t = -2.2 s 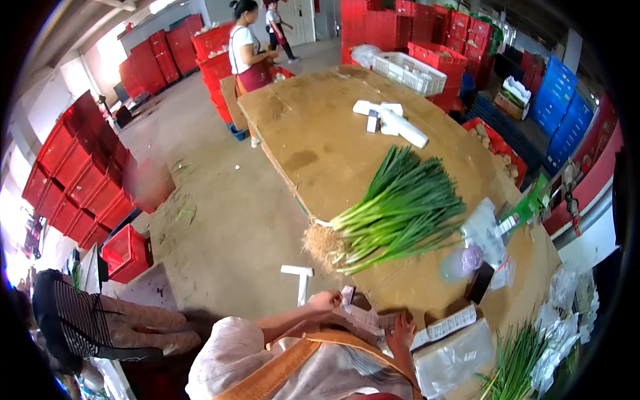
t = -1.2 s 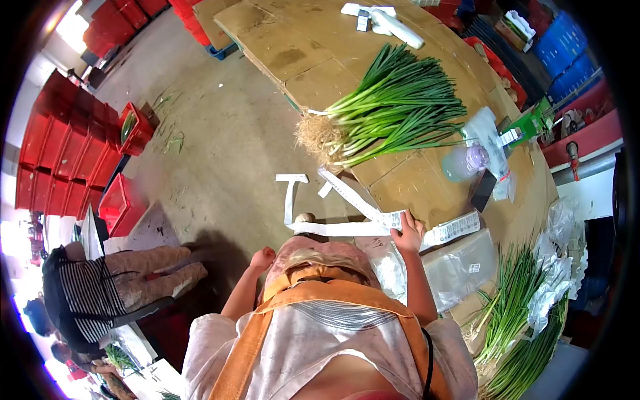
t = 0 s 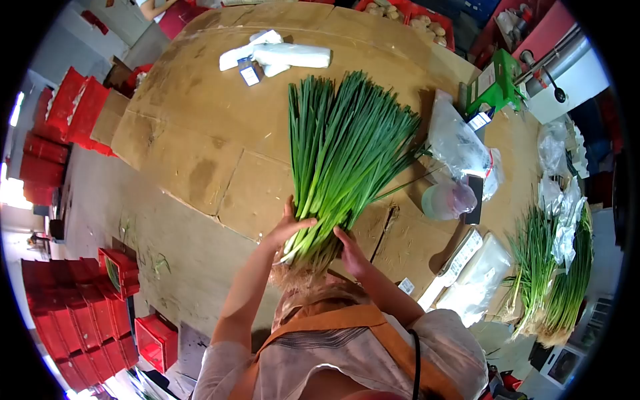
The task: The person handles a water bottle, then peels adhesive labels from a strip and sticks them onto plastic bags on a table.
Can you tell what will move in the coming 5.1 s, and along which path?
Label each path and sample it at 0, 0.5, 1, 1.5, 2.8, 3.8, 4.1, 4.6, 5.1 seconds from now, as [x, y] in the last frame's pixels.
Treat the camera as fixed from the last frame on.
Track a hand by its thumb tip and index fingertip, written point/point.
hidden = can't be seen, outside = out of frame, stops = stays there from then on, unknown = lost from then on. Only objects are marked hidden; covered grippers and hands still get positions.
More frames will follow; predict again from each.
purple and green water bottle: [447, 200] [447, 200] [447, 200] [440, 212] [246, 312] [225, 303] [239, 332] [216, 384] outside
left hand: [315, 221]/[289, 196] [309, 213]/[293, 196] [277, 195]/[260, 176] [275, 249]/[268, 222] [188, 355]/[227, 318] [141, 325]/[183, 297] [135, 332]/[168, 309] [166, 306]/[184, 302] [172, 305]/[183, 304]
right hand: [337, 228]/[331, 223] [333, 225]/[326, 218] [415, 216]/[427, 198] [440, 222]/[458, 206] [236, 399]/[194, 342] [212, 388]/[177, 336] [208, 397]/[171, 364] unknown

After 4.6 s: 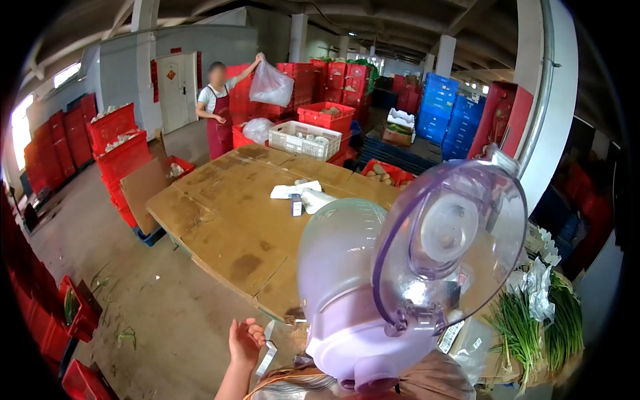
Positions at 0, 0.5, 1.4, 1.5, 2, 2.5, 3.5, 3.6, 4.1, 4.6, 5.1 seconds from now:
purple and green water bottle: [360, 295] [368, 288] [375, 275] [376, 275] [367, 263] [351, 281] [296, 356] [297, 360] [318, 353] [343, 352] [371, 337]
left hand: [235, 319]/[254, 321] [232, 326]/[245, 327] [237, 332]/[243, 332] [238, 333]/[244, 333] [232, 333]/[239, 333] [234, 333]/[240, 334] [261, 356]/[287, 350] [266, 358]/[286, 353] [294, 343]/[315, 345] [328, 335]/[347, 345] [362, 318]/[374, 332]
right hand: [388, 274]/[444, 198] [401, 245]/[467, 177] [417, 220]/[477, 166] [417, 218]/[476, 165] [417, 209]/[464, 161] [383, 242]/[413, 209] [354, 301]/[323, 284] [348, 301]/[333, 283] [347, 353]/[356, 321] [382, 349]/[391, 324] [400, 334]/[420, 300]

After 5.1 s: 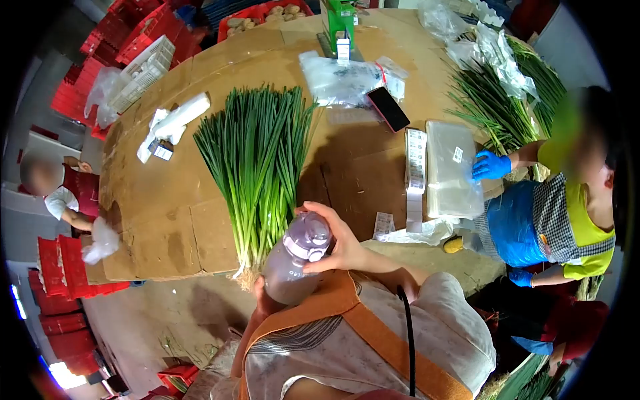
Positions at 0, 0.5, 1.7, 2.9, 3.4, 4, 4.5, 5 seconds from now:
purple and green water bottle: [298, 260] [408, 86] [429, 83] stops
short strip of adhesive labels: [383, 225] [383, 225] [383, 227] [383, 230] [378, 227] [401, 217] [442, 216] [436, 217]
left hand: [257, 271]/[296, 253] [275, 223]/[295, 222] [226, 240]/[222, 233] [386, 222]/[370, 214] [380, 218]/[371, 221] [402, 211]/[399, 209] [447, 205]/[441, 206] [439, 206]/[435, 211]
right hand: [308, 274]/[308, 204] [402, 81]/[421, 57] [384, 236]/[391, 214] [418, 252]/[415, 231] [472, 210]/[473, 191] [465, 198]/[466, 181] [454, 196]/[452, 195] [458, 185]/[460, 167]

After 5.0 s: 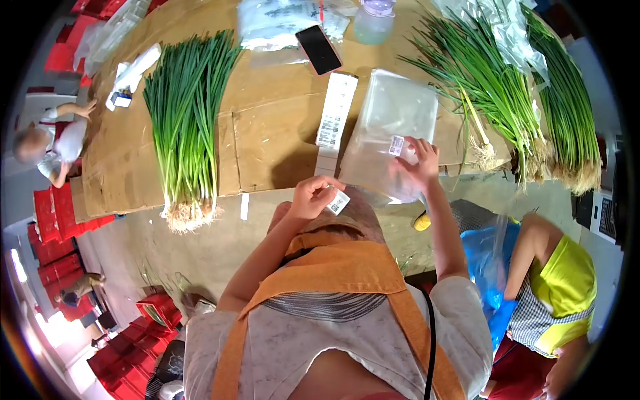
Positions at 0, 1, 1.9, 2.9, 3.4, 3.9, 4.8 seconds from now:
short strip of adhesive labels: [337, 201] [338, 207] [371, 208] [369, 216] [367, 213] [363, 215] [366, 219]
clear plastic bag with label: [390, 135] [394, 140] [453, 97] stops
left hand: [336, 189]/[330, 194] [335, 196]/[332, 203] [370, 212]/[367, 207] [372, 219]/[368, 211] [366, 214]/[364, 210] [364, 208]/[351, 209] [365, 212]/[360, 214]
right hand: [395, 163]/[403, 140] [401, 171]/[399, 166] [374, 213]/[377, 205] [429, 158]/[435, 148] [377, 207]/[378, 199] [385, 174]/[389, 164] [405, 170]/[406, 168]

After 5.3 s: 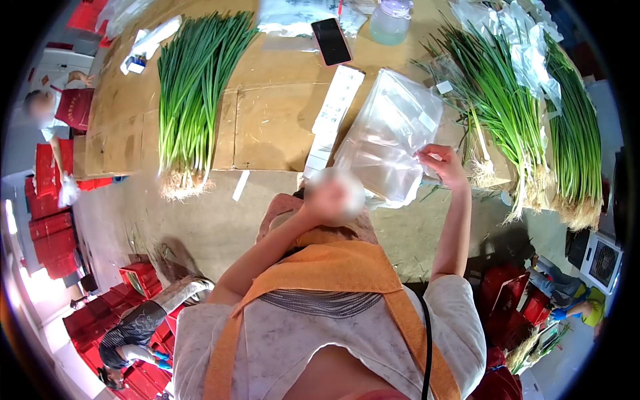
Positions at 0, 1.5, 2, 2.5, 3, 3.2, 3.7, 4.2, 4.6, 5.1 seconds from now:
short strip of adhesive labels: hidden hidden [350, 196] [358, 198] [357, 200] [358, 201] [359, 202] [356, 204] [338, 209] hidden
clear plastic bag with label: hidden hidden hidden hidden hidden hidden [391, 140] [391, 140] [396, 134] [438, 79]
left hand: [347, 194]/[343, 196] [350, 189]/[345, 190] [351, 189]/[347, 188] [355, 195]/[356, 191] [354, 198]/[353, 195] [354, 198]/[353, 195] [356, 200]/[354, 196] [352, 201]/[349, 199] [345, 199]/[336, 203] [319, 147]/[309, 156]
right hand: [420, 159]/[417, 157] [390, 168]/[392, 163] [449, 132]/[451, 125] [379, 178]/[385, 165] [423, 156]/[430, 158] [412, 168]/[426, 172] [384, 195]/[388, 186] [399, 170]/[402, 168] [429, 142]/[427, 141] [523, 97]/[522, 93]

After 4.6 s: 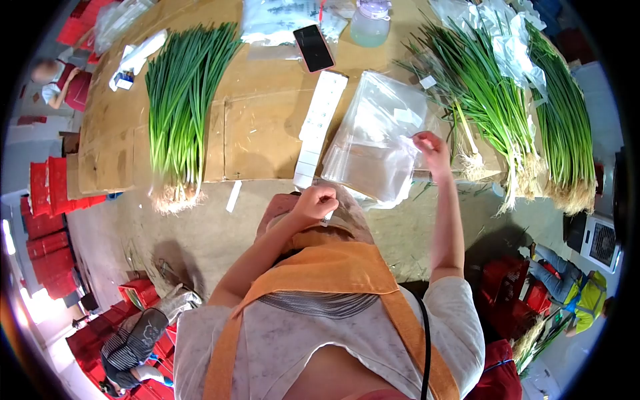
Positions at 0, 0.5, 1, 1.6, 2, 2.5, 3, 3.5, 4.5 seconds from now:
stack of clear plastic bags: [375, 138] [375, 138] [376, 133] [377, 135] [374, 147] [377, 170] [336, 204] [217, 146] [175, 150]
clear plastic bag with label: [383, 135] [421, 77] stops
left hand: [335, 202]/[326, 207] [306, 152]/[297, 162] [345, 177]/[333, 172] [342, 178]/[334, 173] [343, 179]/[335, 174] [334, 188]/[333, 186] [291, 153]/[317, 154] [198, 182]/[211, 172] [201, 179]/[223, 156]
right hand: [415, 140]/[413, 139] [505, 86]/[504, 83] [392, 79]/[394, 65] [380, 98]/[387, 77] [395, 112]/[392, 92] [418, 162]/[411, 151] [330, 186]/[301, 183] [205, 123]/[198, 120] [108, 198]/[98, 194]

